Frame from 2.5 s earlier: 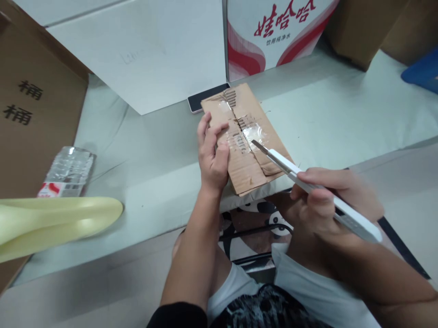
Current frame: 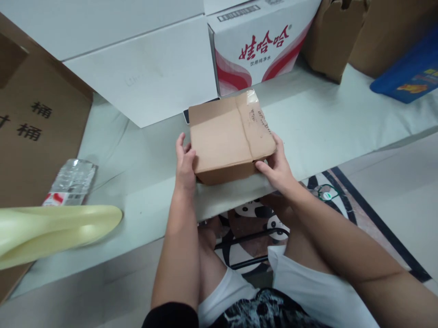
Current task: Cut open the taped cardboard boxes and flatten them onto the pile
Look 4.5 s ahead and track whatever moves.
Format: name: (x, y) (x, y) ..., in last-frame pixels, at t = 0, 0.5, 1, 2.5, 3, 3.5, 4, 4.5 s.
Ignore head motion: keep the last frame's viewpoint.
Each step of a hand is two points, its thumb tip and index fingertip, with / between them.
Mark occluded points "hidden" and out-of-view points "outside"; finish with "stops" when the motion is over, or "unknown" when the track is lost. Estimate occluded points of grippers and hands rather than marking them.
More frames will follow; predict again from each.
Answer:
small taped cardboard box: (229, 137) (223, 137) (225, 138) (212, 148) (199, 146) (204, 129) (327, 47) outside
left hand: (194, 148)/(185, 134) (156, 150)/(160, 132) (174, 158)/(170, 123) (162, 144)/(170, 149) (138, 143)/(155, 135) (132, 145)/(150, 134) (153, 146)/(156, 140) (174, 141)/(180, 139)
right hand: (256, 163)/(265, 130) (260, 156)/(260, 134) (250, 166)/(261, 133) (279, 147)/(273, 140) (272, 150)/(275, 141) (261, 155)/(261, 163) (341, 131)/(343, 149) (431, 53)/(421, 67)

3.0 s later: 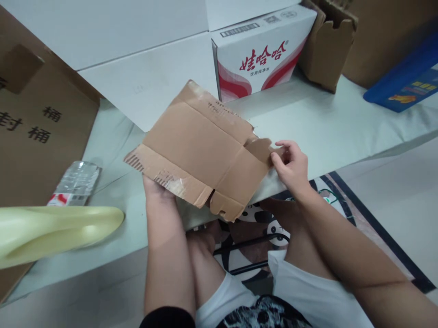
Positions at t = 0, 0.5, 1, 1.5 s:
small taped cardboard box: (202, 150) (207, 134) (319, 63) (428, 2)
left hand: (145, 147)/(160, 139) (139, 148)/(156, 138) (158, 150)/(161, 144) (178, 145)/(184, 143)
right hand: (271, 154)/(274, 146) (260, 159)/(260, 167) (334, 138)/(338, 154) (415, 69)/(406, 81)

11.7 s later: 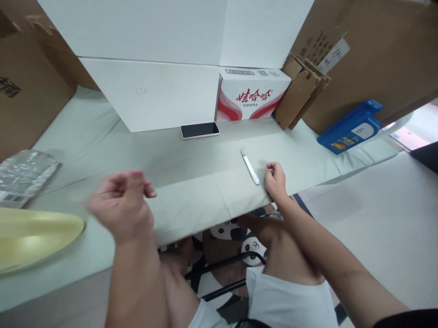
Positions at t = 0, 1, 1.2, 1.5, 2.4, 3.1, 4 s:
small taped cardboard box: (58, 56) (58, 56) (58, 56) (58, 56) (58, 56) (47, 97) (210, 181)
white utility knife: (250, 167) (250, 167) (250, 167) (250, 167) (234, 169) (18, 78) (269, 176)
left hand: (149, 162)/(144, 174) (168, 165)/(169, 173) (192, 185)/(194, 192) (183, 182)/(185, 183) (140, 171)/(140, 170) (73, 183)/(78, 185) (83, 179)/(94, 162)
right hand: (268, 172)/(266, 168) (261, 175)/(261, 173) (260, 175)/(261, 173) (260, 175)/(260, 173) (240, 175)/(245, 179) outside/(29, 103) (245, 181)/(230, 185)

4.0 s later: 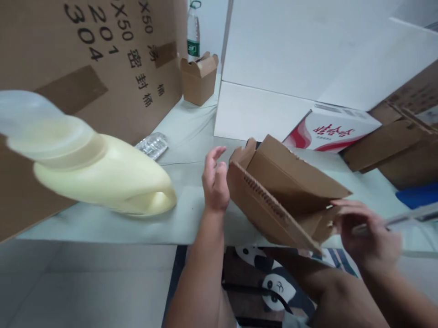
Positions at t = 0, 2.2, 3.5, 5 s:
small taped cardboard box: (284, 196) (327, 198) (319, 187) (320, 184)
white utility knife: (409, 217) (397, 216) hidden (376, 248)
left hand: (223, 163)/(226, 152) (339, 213)/(328, 200) (336, 219)/(331, 208) (334, 215)/(332, 210)
right hand: (359, 212)/(330, 209) (392, 225)/(361, 212) unknown

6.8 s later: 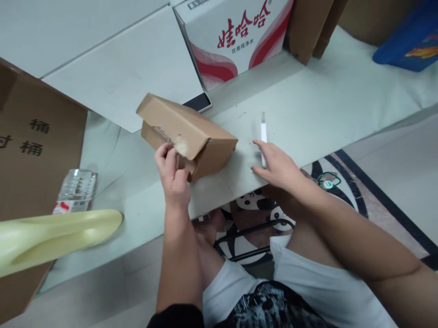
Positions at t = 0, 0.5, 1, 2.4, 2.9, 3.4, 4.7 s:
small taped cardboard box: (186, 137) (177, 136) (185, 132) (211, 147) (202, 168) (186, 146) outside
white utility knife: (264, 139) (260, 151) (287, 145) stops
left hand: (188, 164)/(185, 149) (200, 173)/(181, 156) unknown
right hand: (253, 165)/(252, 143) (237, 167)/(234, 152) (234, 163)/(230, 136) (262, 133)/(254, 133) (259, 146)/(248, 141) (258, 138)/(256, 134) (384, 25)/(383, 14)

